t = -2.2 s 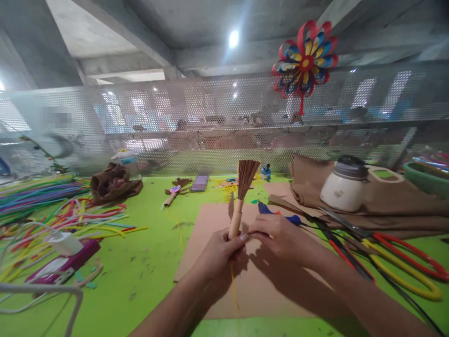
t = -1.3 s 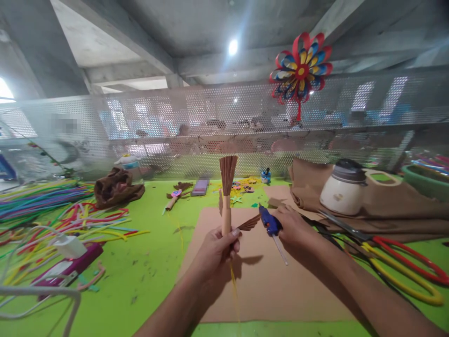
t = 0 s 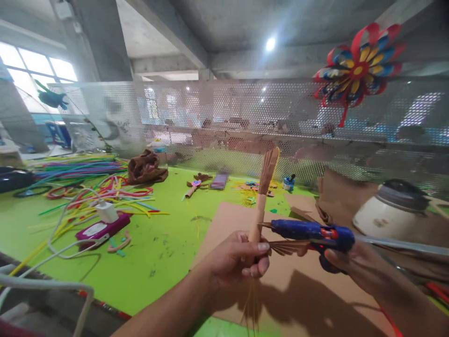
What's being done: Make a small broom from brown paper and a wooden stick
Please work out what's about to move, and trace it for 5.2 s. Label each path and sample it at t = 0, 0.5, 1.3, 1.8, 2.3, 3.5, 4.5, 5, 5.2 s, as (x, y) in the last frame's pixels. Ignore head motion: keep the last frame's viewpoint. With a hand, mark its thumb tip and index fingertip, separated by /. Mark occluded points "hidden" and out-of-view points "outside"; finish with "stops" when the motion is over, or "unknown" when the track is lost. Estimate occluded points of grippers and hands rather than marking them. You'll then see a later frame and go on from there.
blue hot glue gun: (316, 235) (321, 233) (325, 236) (324, 235) (322, 236) (319, 235) stops
left hand: (269, 248)/(263, 258) (271, 246)/(269, 252) (275, 250)/(268, 253) (275, 250)/(276, 255) (275, 250)/(274, 259) (275, 248)/(276, 254) (275, 247)/(272, 258) stops
right hand: (322, 252)/(308, 252) (326, 244)/(308, 247) (332, 245)/(314, 240) (333, 246)/(319, 244) (331, 245)/(319, 239) (327, 247)/(313, 244) (326, 250)/(316, 248) (326, 248)/(319, 246) (326, 247)/(319, 243)

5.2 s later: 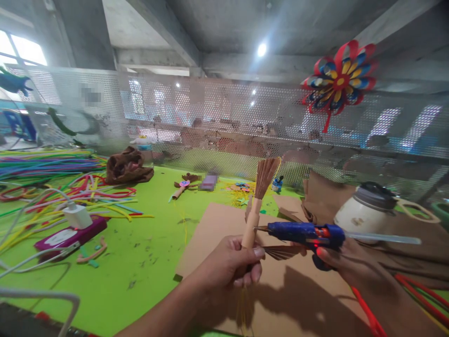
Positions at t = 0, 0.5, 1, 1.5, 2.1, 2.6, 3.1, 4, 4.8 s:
small brown paper broom: (255, 208) (249, 203) (242, 201) (244, 203) (257, 210) stops
blue hot glue gun: (309, 235) (313, 222) (294, 230) (270, 241) stops
pleated brown paper wing: (283, 252) (278, 244) (269, 233) (272, 231) (285, 223) (282, 223) (281, 225) (281, 230) (282, 231)
left hand: (264, 252)/(261, 259) (258, 248)/(254, 258) (255, 240)/(251, 244) (258, 239)/(257, 250) (248, 238)/(263, 246) (248, 241)/(264, 248) (250, 240)/(263, 248) (249, 241)/(263, 250) (250, 241)/(263, 252)
right hand: (314, 249)/(307, 245) (316, 234)/(300, 231) unknown

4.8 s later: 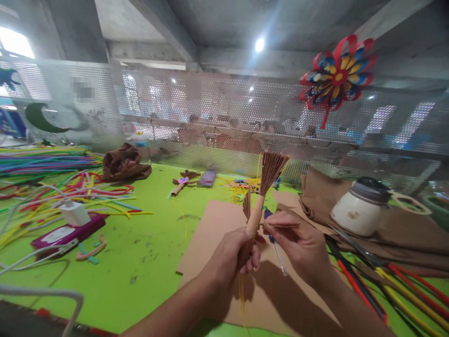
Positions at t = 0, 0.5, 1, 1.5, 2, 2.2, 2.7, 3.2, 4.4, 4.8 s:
small brown paper broom: (257, 206) (257, 206) (257, 206) (257, 205) (256, 204) (251, 201) (248, 200) (257, 204) (252, 203) (252, 204)
pleated brown paper wing: (282, 224) (282, 224) (283, 225) (283, 224) (275, 215) (268, 210) (265, 205) (271, 212) (267, 208) (267, 210)
left hand: (251, 235)/(263, 245) (250, 233)/(264, 245) (251, 235)/(265, 246) (251, 236)/(265, 246) (247, 230)/(260, 239) (241, 222)/(256, 231) (245, 219)/(254, 229) (255, 224)/(260, 236) (256, 227)/(258, 234) (259, 229)/(257, 235)
right hand: (271, 230)/(268, 227) (270, 229)/(268, 227) (271, 231)/(269, 228) (272, 231)/(269, 228) (269, 234)/(267, 220) (272, 229)/(271, 216) (274, 234)/(271, 234) (286, 225)/(279, 210) (263, 240)/(253, 229) (262, 240)/(250, 228)

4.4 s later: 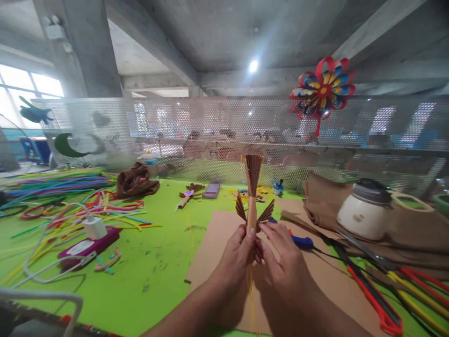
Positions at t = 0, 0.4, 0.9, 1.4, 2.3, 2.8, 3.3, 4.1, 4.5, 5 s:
left hand: (257, 230)/(260, 238) (260, 233)/(260, 240) (257, 230)/(262, 234) (257, 231)/(264, 239) (260, 235)/(267, 235) stops

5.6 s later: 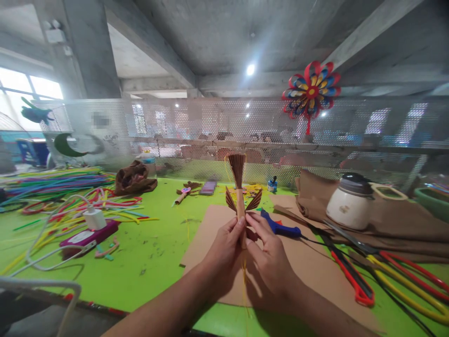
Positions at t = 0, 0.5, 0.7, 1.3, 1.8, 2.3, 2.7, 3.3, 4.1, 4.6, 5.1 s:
small brown paper broom: (240, 201) (240, 200) (237, 197) (231, 192) (228, 190) (228, 191) (234, 195) stops
blue hot glue gun: (280, 227) (280, 227) (275, 225) (270, 222) (272, 215) (290, 197) (277, 199) (272, 204) stops
pleated brown paper wing: (255, 200) (252, 196) (251, 194) (244, 191) (241, 189) (240, 191) (248, 194) (250, 194) (247, 193) stops
left hand: (246, 219)/(254, 223) (242, 216)/(252, 222) (240, 213)/(248, 215) (231, 206)/(241, 208) (228, 206)/(237, 207) (230, 206)/(235, 210) (235, 210)/(243, 215) (237, 211)/(245, 218) stops
right hand: (248, 236)/(241, 217) (256, 227)/(249, 220) (261, 220)/(256, 217) (283, 233)/(270, 221) (281, 225)/(273, 214) (303, 207)/(292, 217) (285, 212)/(275, 225) (280, 219)/(274, 230) (281, 221)/(273, 234) (277, 228)/(272, 231) (276, 227)/(272, 232)

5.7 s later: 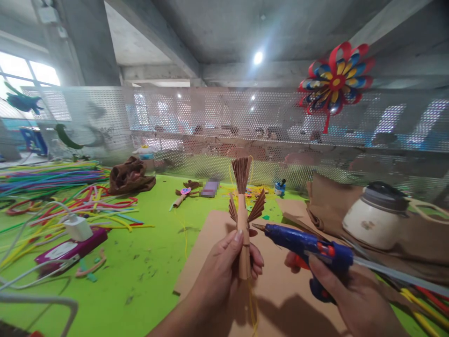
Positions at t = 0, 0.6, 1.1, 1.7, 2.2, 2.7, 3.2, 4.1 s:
small brown paper broom: (242, 213) (247, 218) (249, 220) stops
blue hot glue gun: (310, 246) (312, 252) (312, 255) (311, 262) (314, 261) (315, 259) (316, 261) (318, 262)
left hand: (242, 231)/(255, 237) (243, 234)/(260, 246) (245, 241)/(259, 255) (240, 235)/(255, 253) (245, 239)/(262, 248) stops
right hand: (310, 259)/(296, 265) (308, 266)/(294, 266) (308, 269)/(296, 264) (299, 272)/(293, 268) (305, 272)/(299, 265) (311, 272)/(300, 270) (313, 273)/(304, 272) (315, 270)/(305, 270)

